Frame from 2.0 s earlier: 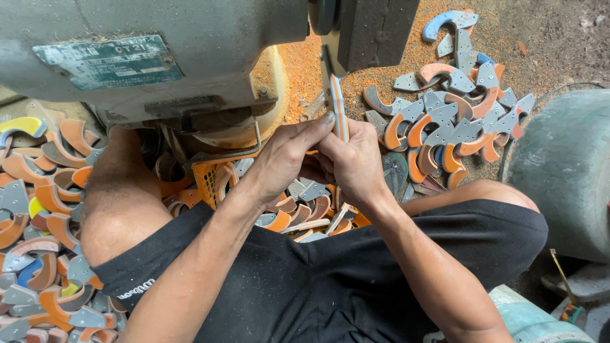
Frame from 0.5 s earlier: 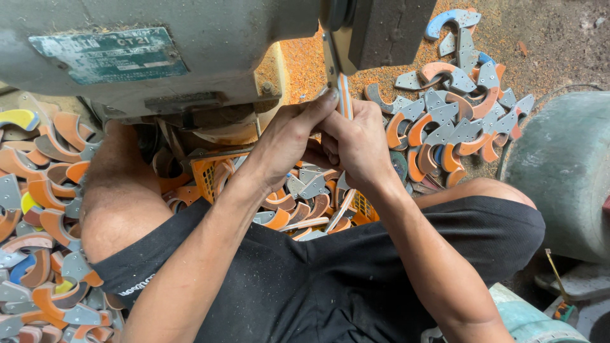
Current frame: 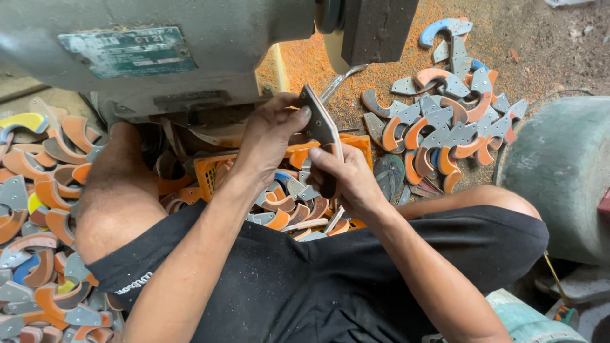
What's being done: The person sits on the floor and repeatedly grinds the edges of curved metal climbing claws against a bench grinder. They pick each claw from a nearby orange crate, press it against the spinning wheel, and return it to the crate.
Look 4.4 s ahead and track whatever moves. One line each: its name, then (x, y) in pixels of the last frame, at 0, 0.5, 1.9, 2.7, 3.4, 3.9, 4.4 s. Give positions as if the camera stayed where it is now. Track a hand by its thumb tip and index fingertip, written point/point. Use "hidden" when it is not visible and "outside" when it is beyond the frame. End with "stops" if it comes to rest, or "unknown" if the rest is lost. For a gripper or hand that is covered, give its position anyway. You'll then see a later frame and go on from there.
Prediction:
curved orange and grey claw: (327, 136) (335, 139) (336, 129) (336, 126) (337, 119) (337, 115) (337, 114)
left hand: (310, 110)/(309, 108) (328, 145)/(334, 132) (329, 136)/(338, 133) (328, 135)/(336, 130) (329, 129)/(338, 128) (329, 125)/(338, 127) (330, 121)/(338, 125)
right hand: (314, 150)/(317, 163) (343, 124)/(323, 144) (344, 112)/(332, 157) (343, 110)/(333, 152) (344, 105)/(334, 145) (342, 103)/(331, 138) (343, 99)/(330, 132)

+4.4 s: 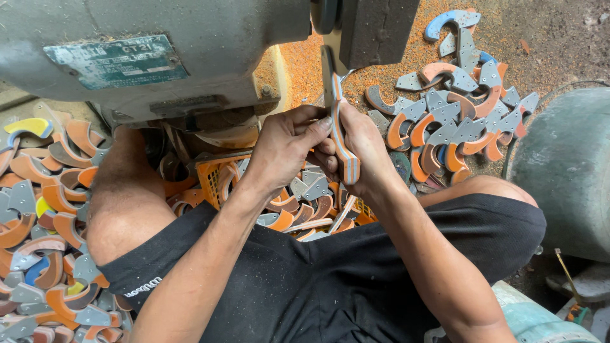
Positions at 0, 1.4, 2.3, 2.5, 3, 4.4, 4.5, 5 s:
curved orange and grey claw: (336, 112) (338, 106) (338, 105) (339, 102) (339, 101) (337, 129) (337, 127) (336, 109)
left hand: (329, 121)/(337, 124) (329, 112)/(334, 120) (330, 109)/(335, 117) (332, 107)/(336, 115) (331, 106)/(335, 114) (329, 138)/(338, 131) (329, 134)/(338, 128) (327, 116)/(336, 111)
right hand: (343, 97)/(330, 132) (342, 87)/(325, 119) (344, 81)/(324, 112) (344, 79)/(325, 111) (344, 79)/(330, 115) (347, 114)/(325, 145) (347, 110)/(326, 141) (345, 89)/(327, 131)

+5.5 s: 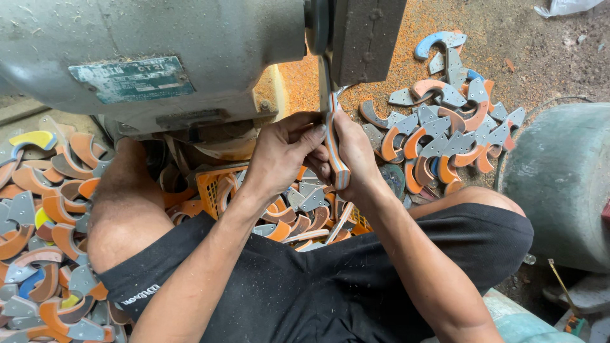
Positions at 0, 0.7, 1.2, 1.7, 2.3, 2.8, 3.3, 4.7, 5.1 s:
curved orange and grey claw: (331, 121) (329, 118) (330, 116) (330, 114) (331, 113) (331, 111) (331, 107) (332, 146) (332, 141)
left hand: (322, 129)/(331, 124) (322, 124)/(330, 123) (321, 120)/(328, 122) (321, 117)/(328, 119) (322, 115)/(329, 119) (322, 112)/(330, 119) (322, 107)/(329, 115) (338, 178)/(331, 170) (337, 172)/(324, 176)
right hand: (339, 102)/(324, 143) (337, 99)/(319, 130) (336, 97)/(323, 133) (336, 95)/(324, 130) (335, 94)/(326, 127) (336, 92)/(327, 127) (332, 87)/(327, 123) (322, 169)/(316, 182) (318, 164)/(316, 179)

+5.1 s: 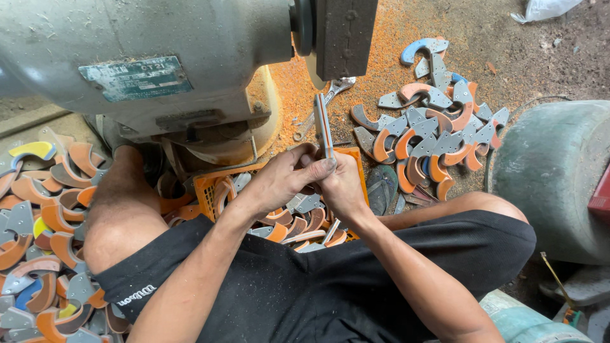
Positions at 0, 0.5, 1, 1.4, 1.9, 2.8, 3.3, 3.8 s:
curved orange and grey claw: (325, 139) (324, 114) (320, 99) (320, 96) (320, 113) hidden hidden hidden
curved orange and grey claw: hidden hidden hidden hidden hidden (326, 184) (298, 184) (321, 166)
left hand: (331, 166)/(319, 173) (324, 135)/(318, 152) (317, 114)/(312, 139) (316, 111)/(312, 136) (315, 131)/(312, 153) (164, 247)/(149, 224) (256, 190)/(241, 173) (296, 140)/(308, 157)
right hand: (313, 162)/(311, 176) (310, 136)/(311, 156) (303, 120)/(308, 143) (304, 116)/(305, 137) (305, 135)/(306, 153) (324, 207)/(314, 178) (300, 207)/(305, 198) (306, 186)/(307, 197)

